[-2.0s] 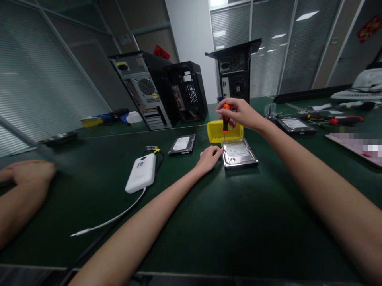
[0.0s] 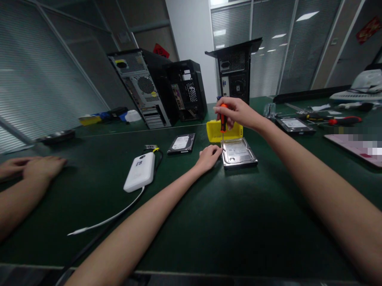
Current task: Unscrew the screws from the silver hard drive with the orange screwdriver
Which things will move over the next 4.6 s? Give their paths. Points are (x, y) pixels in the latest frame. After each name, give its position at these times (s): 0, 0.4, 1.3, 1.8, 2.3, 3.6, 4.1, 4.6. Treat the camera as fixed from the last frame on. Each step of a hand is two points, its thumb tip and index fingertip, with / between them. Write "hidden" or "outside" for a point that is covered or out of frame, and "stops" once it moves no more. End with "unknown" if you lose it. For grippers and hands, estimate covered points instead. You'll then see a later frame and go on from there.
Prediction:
right hand: (214, 110)/(217, 114) (215, 108)/(219, 113) (215, 112)/(219, 114) (221, 106)/(215, 110) (215, 112)/(216, 113) (217, 111)/(216, 105) (216, 111)/(220, 113) (218, 108)/(217, 110)

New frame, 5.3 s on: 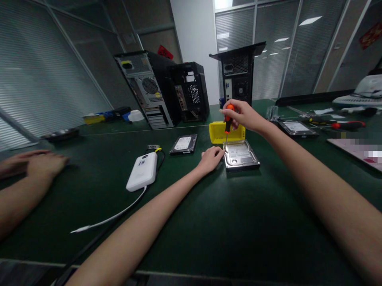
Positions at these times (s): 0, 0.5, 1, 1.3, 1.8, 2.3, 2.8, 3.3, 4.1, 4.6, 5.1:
left hand: (225, 150)/(223, 158) (224, 150)/(223, 157) (224, 150)/(224, 157) (223, 149)/(223, 153) (227, 150)/(224, 151) stops
right hand: (220, 112)/(224, 113) (224, 107)/(226, 113) (223, 109)/(225, 113) (220, 111)/(225, 114) (220, 109)/(219, 111) (220, 110)/(220, 110) (218, 112)/(222, 111) (219, 112)/(224, 113) (222, 108)/(221, 110) (224, 104)/(220, 111) (220, 106)/(217, 109)

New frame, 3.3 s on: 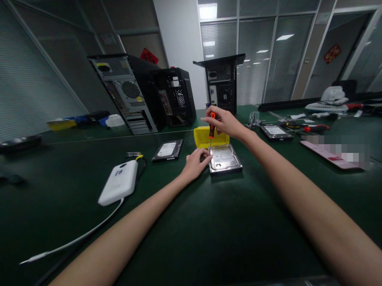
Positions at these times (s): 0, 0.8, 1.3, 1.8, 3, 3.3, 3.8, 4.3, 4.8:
right hand: (202, 121)/(207, 121) (204, 116)/(204, 118) (206, 113)/(203, 120) (202, 115)/(200, 117) (203, 117)/(205, 119) (203, 117)/(206, 120) (204, 114)/(204, 119) (201, 118)/(206, 121) (202, 117)/(198, 115)

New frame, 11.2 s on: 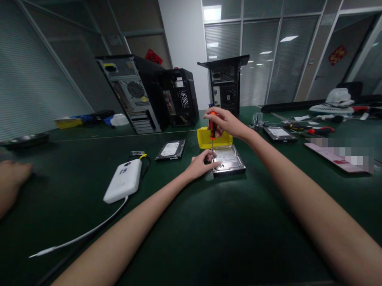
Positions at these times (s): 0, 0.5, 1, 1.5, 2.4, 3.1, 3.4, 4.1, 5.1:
left hand: (220, 163)/(216, 158) (220, 163)/(216, 158) (220, 163)/(216, 158) (221, 163)/(216, 158) (220, 163)/(216, 158) (220, 163)/(216, 158) (221, 163)/(216, 158) (220, 163)/(216, 158) (207, 150)/(205, 144)
right hand: (206, 117)/(205, 119) (206, 118)/(206, 120) (207, 118)/(207, 119) (209, 116)/(206, 120) (211, 111)/(210, 122) (205, 119)/(213, 123) stops

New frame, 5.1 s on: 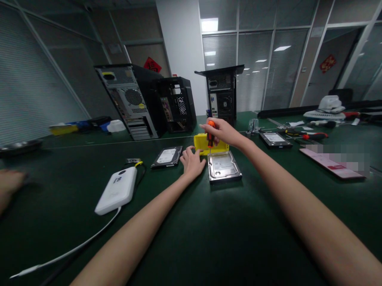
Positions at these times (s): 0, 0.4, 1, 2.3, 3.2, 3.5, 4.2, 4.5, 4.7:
orange and black screwdriver: (211, 141) (210, 140) (211, 140) (211, 141) (216, 134) (240, 142) (253, 168) (251, 169) (249, 168)
left hand: (204, 157)/(202, 151) (203, 159)/(202, 156) (203, 158)/(201, 156) (203, 157)/(202, 159) (207, 155)/(204, 158) (209, 156)/(205, 158) (195, 150)/(193, 149) (198, 150)/(196, 149) (196, 150)/(196, 149)
right hand: (200, 127)/(208, 132) (200, 127)/(208, 132) (202, 127)/(209, 132) (202, 127)/(209, 131) (208, 122)/(212, 125) (232, 125)/(231, 130) (237, 156)/(230, 155) (239, 154)/(234, 150) (239, 154)/(234, 147)

